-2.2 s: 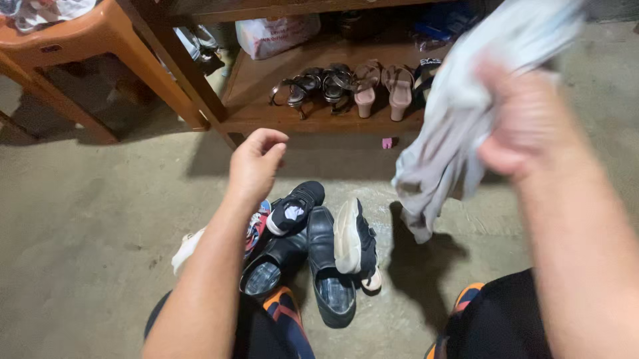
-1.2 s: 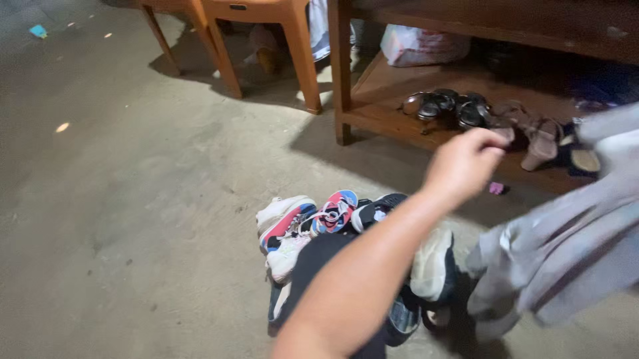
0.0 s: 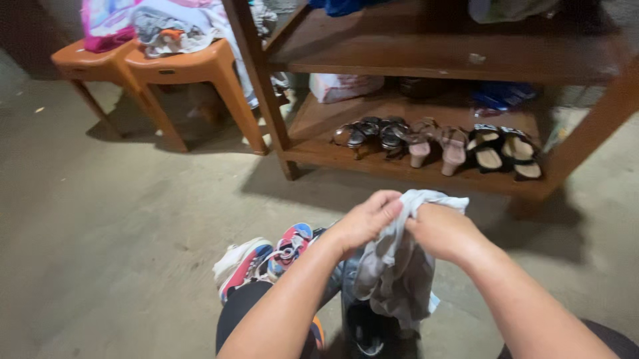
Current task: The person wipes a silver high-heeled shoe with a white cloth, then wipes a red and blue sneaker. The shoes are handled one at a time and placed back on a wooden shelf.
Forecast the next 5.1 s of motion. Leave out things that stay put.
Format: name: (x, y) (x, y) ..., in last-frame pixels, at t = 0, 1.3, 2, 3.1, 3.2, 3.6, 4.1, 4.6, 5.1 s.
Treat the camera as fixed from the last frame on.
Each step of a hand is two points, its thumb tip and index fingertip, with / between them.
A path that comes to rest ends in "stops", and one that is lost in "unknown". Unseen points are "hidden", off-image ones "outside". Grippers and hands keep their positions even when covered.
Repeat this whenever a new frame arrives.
white cloth: (397, 261) (417, 243) (396, 228) (409, 222) (413, 228) (432, 236) (473, 244) (492, 206) (442, 221)
red and blue sneaker: (292, 244) (292, 244) (292, 244) (295, 252) (292, 255) (283, 239) (446, 181) (418, 183) (412, 166)
left hand: (398, 206)/(398, 201) (407, 220)/(407, 199) (265, 177)/(265, 178) (296, 276)/(292, 275) (293, 276)/(289, 275) (285, 226)/(282, 224) (374, 211)/(394, 198) (401, 196)/(413, 186) (365, 152)/(407, 157)
right hand: (409, 221)/(413, 224) (423, 190)/(413, 191) (391, 176)/(384, 163) (425, 162)/(405, 159) (427, 164)/(407, 160) (456, 175)/(432, 176) (520, 154)/(491, 153) (462, 177)/(474, 141) (457, 149)/(462, 121)

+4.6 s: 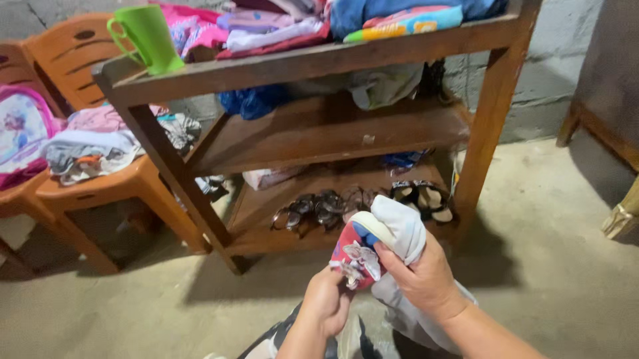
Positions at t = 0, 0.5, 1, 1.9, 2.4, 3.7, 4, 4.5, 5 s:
white cloth: (407, 269) (373, 289) (407, 278) (373, 324) (389, 320) (378, 313) (392, 299) (405, 307) (366, 260)
red and blue sneaker: (357, 251) (330, 245) (301, 249) (313, 277) (331, 278) (322, 279) (329, 271) (341, 278) (316, 295)
left hand: (347, 266)/(356, 253) (299, 239)/(335, 237) (315, 247)/(334, 244) (353, 297)/(366, 293) (357, 306)/(366, 301) (354, 287)/(362, 284) (361, 294)/(368, 280) (369, 298)/(378, 309) (369, 308)/(370, 292)
right hand: (378, 249)/(381, 216) (369, 225)/(371, 200) (409, 206)/(414, 199) (335, 270)/(348, 271) (349, 248)/(363, 250) (349, 254)/(359, 247) (376, 234)/(390, 223) (361, 230)/(372, 234) (355, 258)/(362, 258)

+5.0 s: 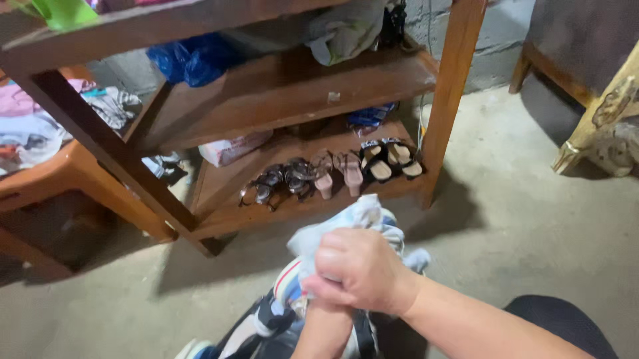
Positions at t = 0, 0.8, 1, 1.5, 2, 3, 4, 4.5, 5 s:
white cloth: (349, 224) (387, 264) (337, 214) (410, 237) (387, 278) (387, 280) (394, 277) (395, 275) (400, 265)
red and blue sneaker: (300, 274) (315, 238) (298, 254) (339, 224) (330, 241) (322, 254) (322, 256) (322, 254) (328, 249)
left hand: (358, 275)/(356, 258) (343, 259)/(354, 260) (344, 262)/(352, 257) (312, 242)/(326, 221) (317, 245)/(347, 232) (315, 240)/(339, 230) (344, 251)/(366, 248) (337, 245)/(363, 244) (318, 241)/(350, 228)
right hand: (338, 225)/(345, 223) (338, 199)/(350, 193) (318, 240)/(335, 228) (398, 153)/(392, 162) (347, 204)/(359, 200) (330, 213)/(346, 211) (348, 211)/(360, 204) (354, 198)/(366, 195) (363, 182)/(374, 186)

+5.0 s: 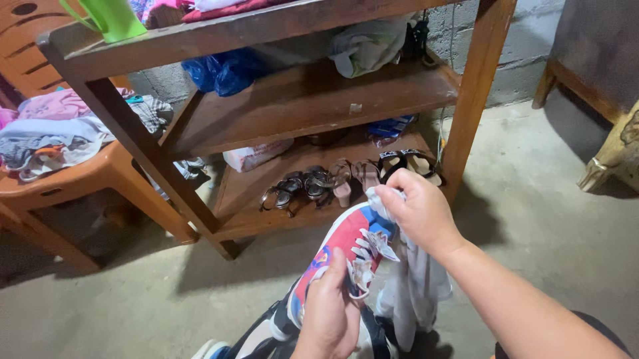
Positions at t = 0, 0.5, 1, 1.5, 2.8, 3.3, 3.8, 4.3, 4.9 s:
white cloth: (414, 274) (385, 304) (379, 308) (384, 294) (383, 312) (379, 317) (374, 324) (327, 250) (397, 289)
red and blue sneaker: (344, 254) (339, 235) (331, 230) (329, 237) (329, 229) (323, 226) (320, 223) (316, 220) (330, 233)
left hand: (336, 246)/(367, 235) (309, 242)/(337, 226) (313, 243)/(328, 229) (310, 245)/(326, 233) (324, 246)/(333, 233) (316, 240)/(329, 228) (314, 238)/(331, 227) (298, 234)/(322, 223) (313, 233)/(326, 220)
right hand: (380, 191)/(391, 195) (339, 247)/(354, 240) (334, 250)/(347, 237) (343, 225)/(353, 220) (331, 250)/(342, 238) (326, 249)/(335, 239) (321, 266)/(330, 252) (319, 273)/(326, 253) (348, 216)/(345, 209)

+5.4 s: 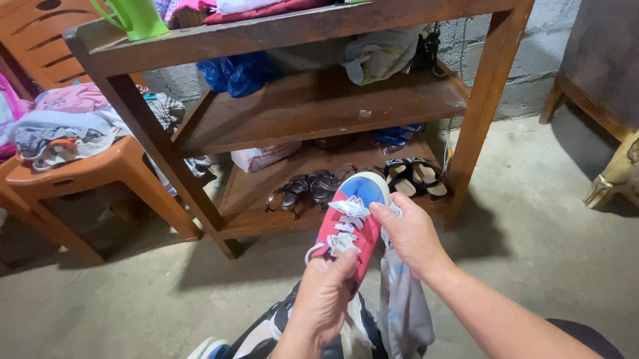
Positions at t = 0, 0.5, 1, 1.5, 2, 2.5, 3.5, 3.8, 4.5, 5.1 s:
white cloth: (404, 294) (409, 291) (397, 307) (388, 293) (385, 321) (379, 317) (382, 321) (385, 328) (392, 329) (428, 249)
red and blue sneaker: (349, 227) (364, 220) (353, 226) (317, 221) (297, 222) (300, 213) (302, 246) (298, 246) (297, 232) (383, 230)
left hand: (350, 250)/(355, 229) (385, 273)/(371, 260) (364, 254)/(369, 239) (309, 239)/(317, 225) (286, 237)/(295, 219) (322, 236)/(316, 218) (337, 253)/(338, 240) (304, 244)/(306, 245) (317, 250)/(320, 233) (390, 287)/(393, 280)
right hand: (375, 205)/(370, 207) (383, 201)/(381, 200) (361, 216)/(370, 203) (363, 220)/(367, 209) (332, 268)/(338, 250) (337, 257)/(343, 241) (341, 252)/(346, 244) (330, 260)/(338, 248) (334, 256)/(340, 253) (429, 162)/(420, 171)

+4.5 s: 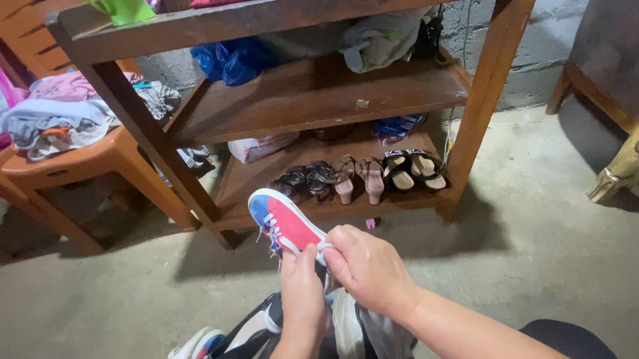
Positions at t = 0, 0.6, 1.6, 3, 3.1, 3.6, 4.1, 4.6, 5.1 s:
white cloth: (384, 329) (424, 247) (407, 275) (403, 279) (402, 280) (401, 284) (401, 278) (394, 234) (402, 315)
red and blue sneaker: (290, 227) (379, 227) (364, 218) (360, 216) (360, 215) (354, 213) (329, 228) (321, 273) (324, 278)
left hand: (310, 246)/(313, 228) (384, 285)/(388, 278) (335, 257)/(324, 230) (340, 256)/(338, 248) (343, 258)/(337, 244) (346, 261)/(354, 247) (307, 241)/(335, 235) (371, 281)/(375, 279) (366, 289)/(363, 283)
right hand: (327, 253)/(333, 249) (428, 157)/(419, 165) (394, 189)/(391, 192) (399, 184)/(389, 186) (401, 183)/(391, 184) (390, 190)/(385, 190) (380, 198)/(379, 189) (335, 264)/(348, 254) (343, 256)/(352, 251)

